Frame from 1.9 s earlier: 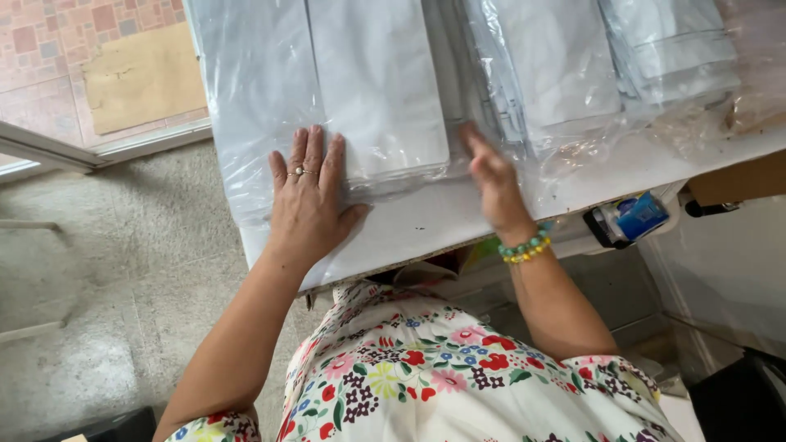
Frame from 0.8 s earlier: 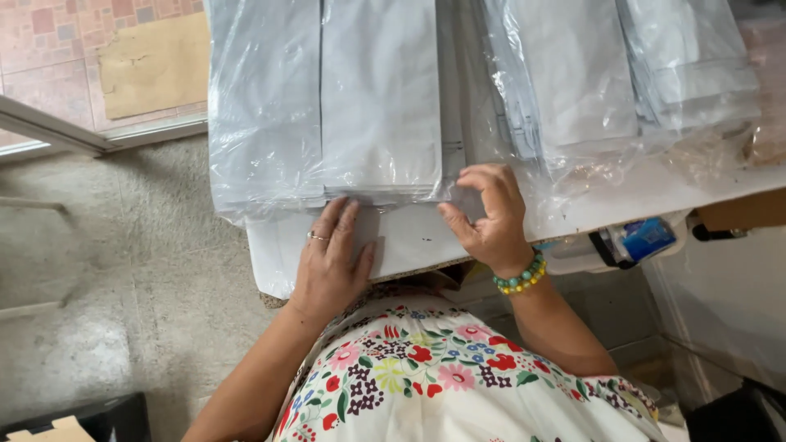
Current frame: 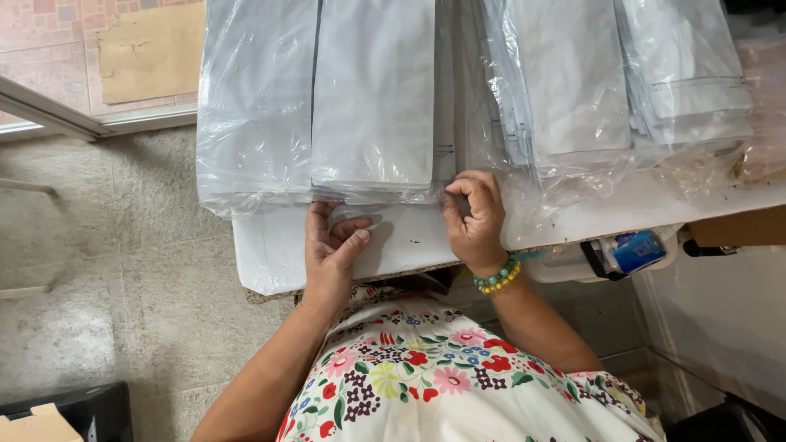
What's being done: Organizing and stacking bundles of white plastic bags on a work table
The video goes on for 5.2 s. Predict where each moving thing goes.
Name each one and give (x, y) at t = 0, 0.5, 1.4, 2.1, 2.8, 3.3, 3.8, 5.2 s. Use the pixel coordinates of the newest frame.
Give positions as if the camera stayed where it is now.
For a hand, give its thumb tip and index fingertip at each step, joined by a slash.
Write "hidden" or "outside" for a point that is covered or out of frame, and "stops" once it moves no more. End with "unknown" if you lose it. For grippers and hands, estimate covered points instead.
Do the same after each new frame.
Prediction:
wide clear plastic pack of white bags (two stacks side by side): (319, 68) (318, 65) (323, 67) (330, 64) outside outside outside (358, 89)
left hand: (366, 231)/(334, 202) (377, 233)/(321, 192) (375, 224)/(341, 181) (276, 224)/(244, 188) unknown
right hand: (443, 187)/(450, 189) (456, 187)/(454, 196) (461, 184)/(459, 192) (450, 201)/(471, 190) outside unknown

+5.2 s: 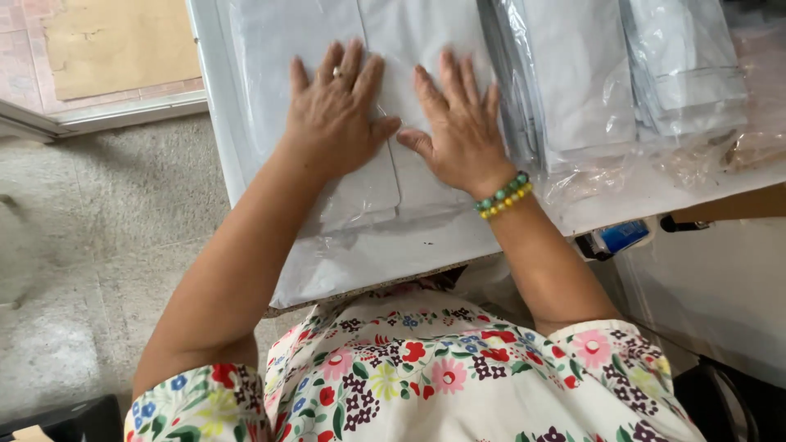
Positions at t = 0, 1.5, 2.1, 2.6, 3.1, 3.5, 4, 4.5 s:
wide clear plastic pack of white bags (two stacks side by side): (372, 80) (368, 110) (363, 109) (360, 110) (376, 126) (372, 99) (371, 85) (374, 91)
left hand: (402, 116)/(378, 51) outside outside (349, 115)/(329, 53) (370, 282)/(381, 194) (349, 244)/(360, 229) (291, 221)/(270, 195) (291, 190)/(248, 149)
right hand: (403, 136)/(428, 58) outside outside (383, 4)/outside (428, 272)/(421, 177) (399, 242)/(412, 172) (383, 250)/(390, 212) (324, 215)/(332, 131)

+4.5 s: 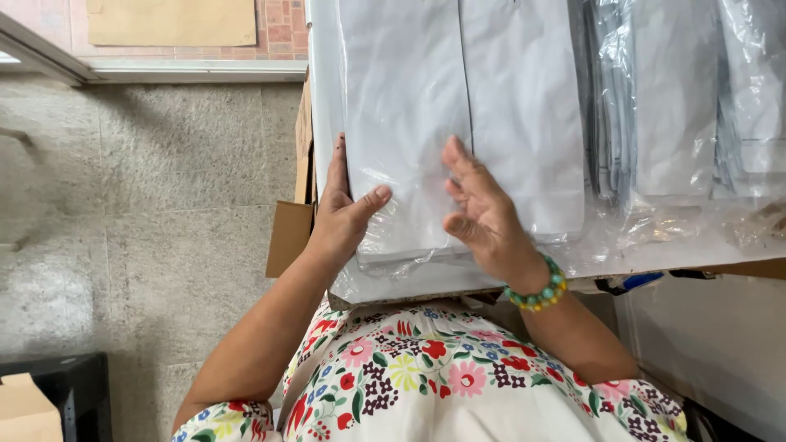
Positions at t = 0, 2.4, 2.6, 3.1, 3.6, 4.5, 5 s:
wide clear plastic pack of white bags (two stacks side by side): (464, 104) (463, 162) (455, 171) (456, 167) (455, 159) (449, 159) (471, 139)
left hand: (379, 188)/(337, 141) outside (451, 2)/outside (487, 26)/(461, 27) (463, 13)/(461, 11) outside outside
right hand: (442, 224)/(451, 143) (636, 3)/(629, 8) (572, 36)/outside (511, 36)/(507, 20) (562, 64)/(585, 38) (561, 93)/(566, 81) (573, 101)/(566, 72)

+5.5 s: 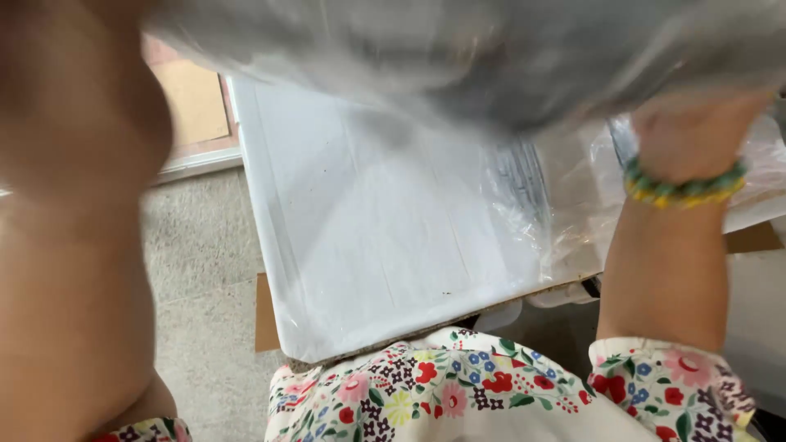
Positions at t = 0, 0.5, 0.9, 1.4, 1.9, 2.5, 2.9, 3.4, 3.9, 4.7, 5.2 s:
wide clear plastic pack of white bags (two stacks side by side): (454, 43) (376, 129) (376, 143) (376, 141) (382, 144) (382, 147) (338, 179) (331, 181) (344, 182) (364, 184) (357, 180)
left hand: (166, 29)/outside (327, 280)/(328, 276) (323, 269)/(312, 266) (303, 246)/(296, 229) (321, 231)/(277, 194) (285, 205)/(321, 189) (380, 251)/(356, 162) (433, 245)/(408, 175) (263, 167)/(191, 142) (402, 328)/(408, 263) (429, 287)/(424, 280)
right hand: (730, 74)/(707, 108) (493, 272)/(505, 234) (472, 290)/(481, 237) (449, 183)/(460, 157) (459, 185)/(492, 123) (435, 177)/(455, 130) (430, 193)/(407, 173) (409, 252)/(402, 250) (465, 281)/(490, 250) (442, 274)/(445, 259) (449, 274)/(454, 270)

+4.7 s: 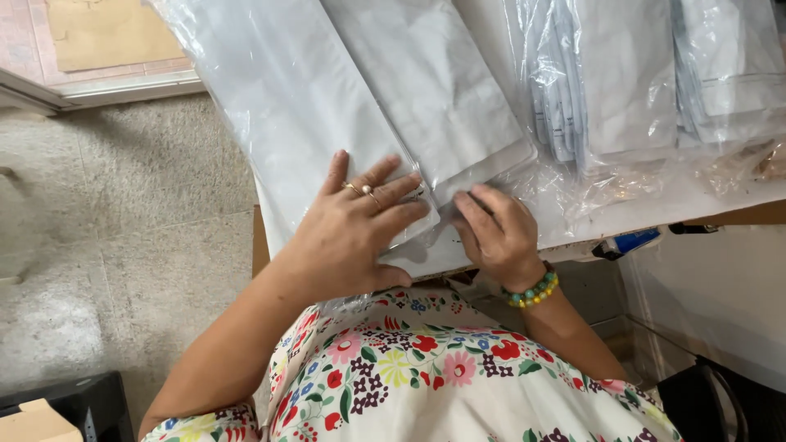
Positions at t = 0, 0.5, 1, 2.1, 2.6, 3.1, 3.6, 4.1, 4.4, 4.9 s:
wide clear plastic pack of white bags (two stacks side by side): (375, 104) (367, 100) (358, 91) (361, 85) (364, 84) (369, 89) (377, 88) (383, 87) stops
left hand: (407, 270)/(420, 199) (441, 228)/(436, 220) (426, 208)/(425, 206) outside outside outside outside outside outside outside
right hand: (456, 216)/(462, 198) (464, 216)/(469, 212) (447, 220)/(440, 192) (438, 222)/(436, 213) (434, 231)/(439, 241) (468, 229)/(457, 237) (479, 222)/(477, 217) (480, 228)/(481, 220) (472, 229)/(469, 213) (463, 241)/(469, 201)

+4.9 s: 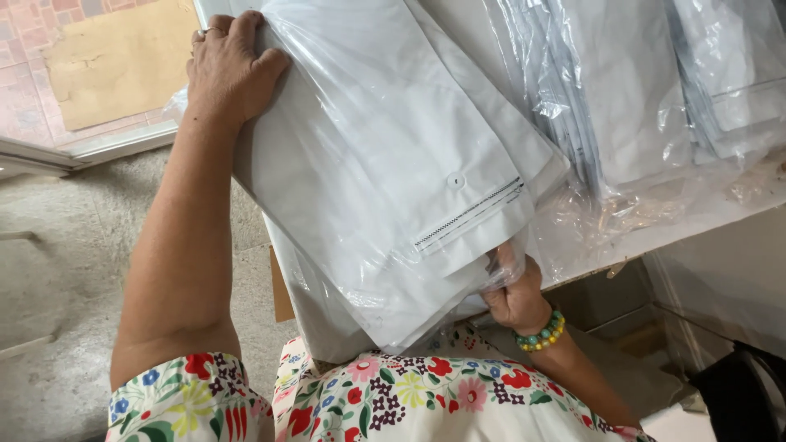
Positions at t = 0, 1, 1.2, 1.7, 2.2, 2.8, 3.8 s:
wide clear plastic pack of white bags (two stacks side by side): (388, 141) (387, 138) (384, 137) (379, 137) (389, 146) (386, 147) (416, 150)
left hand: (276, 56)/(263, 20) (287, 50)/(275, 9) (281, 40)/(268, 5) (268, 4)/(267, 18) (307, 18)/(296, 23) (451, 223)/(440, 153) (335, 179)/(304, 116)
right hand: (486, 285)/(486, 242) (482, 257)/(478, 231) (489, 262)/(493, 229) (476, 298)/(486, 267) (495, 307)/(501, 300) (478, 207)/(498, 133) (510, 214)/(537, 150)

